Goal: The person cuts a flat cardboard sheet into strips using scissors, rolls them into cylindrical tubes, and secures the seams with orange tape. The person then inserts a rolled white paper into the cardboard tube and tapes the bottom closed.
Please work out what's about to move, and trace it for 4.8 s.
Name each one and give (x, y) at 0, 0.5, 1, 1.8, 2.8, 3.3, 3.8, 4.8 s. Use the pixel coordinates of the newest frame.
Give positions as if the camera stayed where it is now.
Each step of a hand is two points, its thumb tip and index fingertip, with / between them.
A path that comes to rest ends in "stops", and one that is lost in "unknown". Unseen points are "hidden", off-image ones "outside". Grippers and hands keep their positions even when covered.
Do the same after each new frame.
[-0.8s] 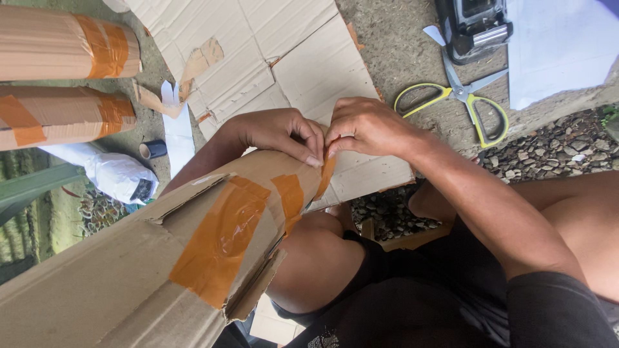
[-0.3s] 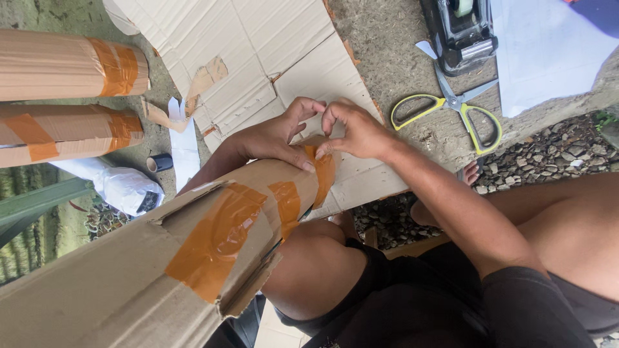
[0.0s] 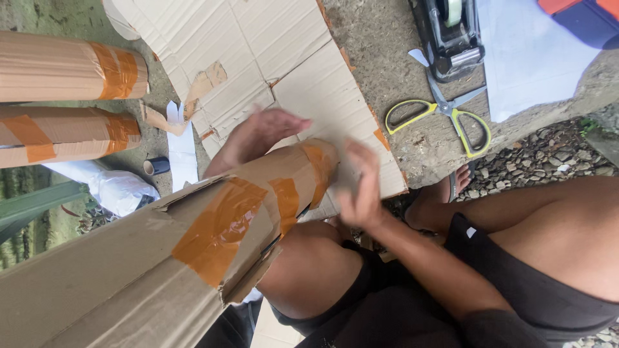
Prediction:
long cardboard tube with orange tape: (164, 256) (100, 294) (50, 287) outside (32, 199) outside hidden outside
left hand: (260, 103)/(300, 123) (239, 123)/(274, 152) (209, 228)/(182, 204) (251, 203)/(204, 182) (202, 253)/(34, 202) (186, 295)/outside (296, 138)/(260, 117) (324, 142)/(298, 122)
right hand: (334, 185)/(351, 147) (299, 207)/(291, 139) (297, 194)/(284, 130) (277, 217)/(289, 158) (281, 200)/(281, 123) (325, 191)/(344, 115) (314, 3)/outside outside

